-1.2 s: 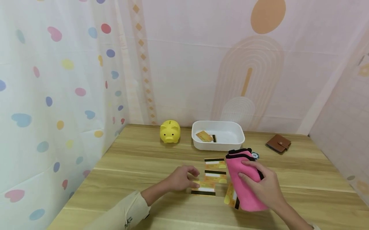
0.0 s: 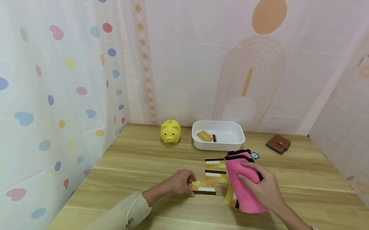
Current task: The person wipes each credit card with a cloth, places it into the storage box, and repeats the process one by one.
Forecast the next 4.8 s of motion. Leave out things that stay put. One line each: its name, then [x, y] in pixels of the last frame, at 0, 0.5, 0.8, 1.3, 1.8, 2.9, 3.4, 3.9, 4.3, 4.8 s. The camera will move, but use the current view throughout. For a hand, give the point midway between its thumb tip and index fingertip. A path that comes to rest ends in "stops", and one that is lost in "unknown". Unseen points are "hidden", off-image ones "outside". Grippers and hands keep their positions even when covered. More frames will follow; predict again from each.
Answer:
pink cloth with black trim: [244, 182] [245, 183] [245, 183] [244, 184] [244, 184] [234, 185] [232, 184] [233, 183] [236, 181] [241, 180]
gold credit card: [204, 188] [204, 188] [202, 187] [205, 183] [211, 175] [212, 171] [212, 172] [212, 172] [216, 171] [219, 170]
left hand: [186, 188] [186, 187] [186, 185] [189, 180] [193, 173] [205, 169] stops
right hand: [230, 169] [230, 170] [231, 169] [230, 170] [230, 171] [219, 173] [217, 174] [218, 172] [222, 171] [227, 168]

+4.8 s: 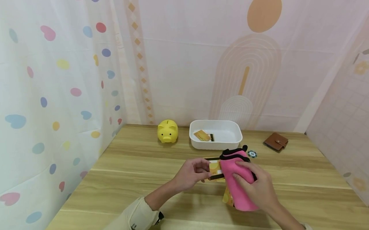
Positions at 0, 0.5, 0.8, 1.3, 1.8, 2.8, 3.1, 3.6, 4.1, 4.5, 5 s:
pink cloth with black trim: [239, 180] [243, 178] [246, 178] [249, 178] [249, 178] [247, 179] [246, 179] [249, 177] [247, 178] [239, 179] [232, 180]
gold credit card: [217, 170] [218, 169] [217, 169] [217, 168] [219, 169] [219, 168] [215, 163] [215, 158] [216, 159] [215, 164] [213, 169]
right hand: [225, 168] [230, 167] [232, 166] [235, 166] [235, 166] [233, 166] [232, 167] [235, 165] [233, 165] [224, 168] [218, 170]

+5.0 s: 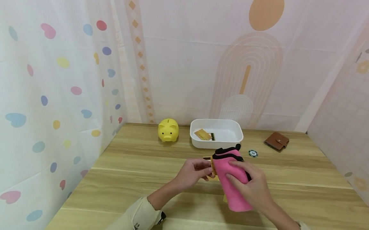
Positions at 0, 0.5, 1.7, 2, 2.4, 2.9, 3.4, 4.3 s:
pink cloth with black trim: [233, 180] [230, 181] [239, 179] [240, 178] [242, 177] [245, 175] stops
gold credit card: [213, 168] [212, 172] [217, 169] [217, 168] [219, 167] [219, 163] [216, 157] [204, 139]
left hand: [205, 167] [206, 171] [203, 171] [203, 170] [202, 170] [202, 167] [198, 160] [190, 142]
right hand: [219, 169] [216, 170] [225, 167] [227, 166] [228, 165] [230, 162] stops

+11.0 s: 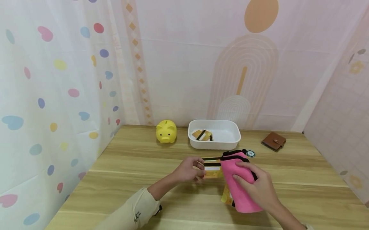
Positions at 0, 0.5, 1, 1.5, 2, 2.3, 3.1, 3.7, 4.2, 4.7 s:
pink cloth with black trim: [240, 182] [238, 183] [235, 181] [232, 179] [230, 179] [230, 178] [234, 178] [239, 178] [242, 178] [243, 177]
left hand: [197, 168] [199, 165] [202, 166] [205, 167] [207, 167] [207, 168] [207, 169] [204, 169] [202, 169] [201, 169]
right hand: [225, 169] [223, 170] [220, 169] [217, 168] [215, 168] [216, 168] [220, 168] [225, 167] [228, 167] [230, 166]

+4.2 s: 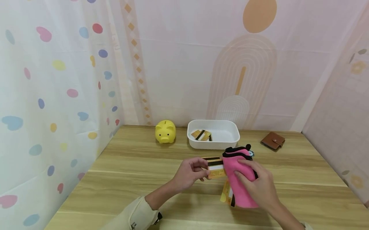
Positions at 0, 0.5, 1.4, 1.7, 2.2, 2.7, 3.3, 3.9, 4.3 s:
pink cloth with black trim: [240, 178] [242, 176] [246, 176] [247, 176] [247, 177] [245, 178] [248, 176] [238, 178] [232, 179]
gold credit card: [217, 169] [217, 168] [217, 165] [217, 164] [219, 166] [217, 165] [216, 161] [214, 164] [212, 167]
left hand: [201, 169] [200, 169] [196, 166] [196, 163] [198, 165] [199, 165] [198, 164] [201, 166] [203, 167]
right hand: [227, 167] [229, 166] [231, 164] [232, 164] [232, 165] [231, 166] [234, 164] [223, 167] [217, 168]

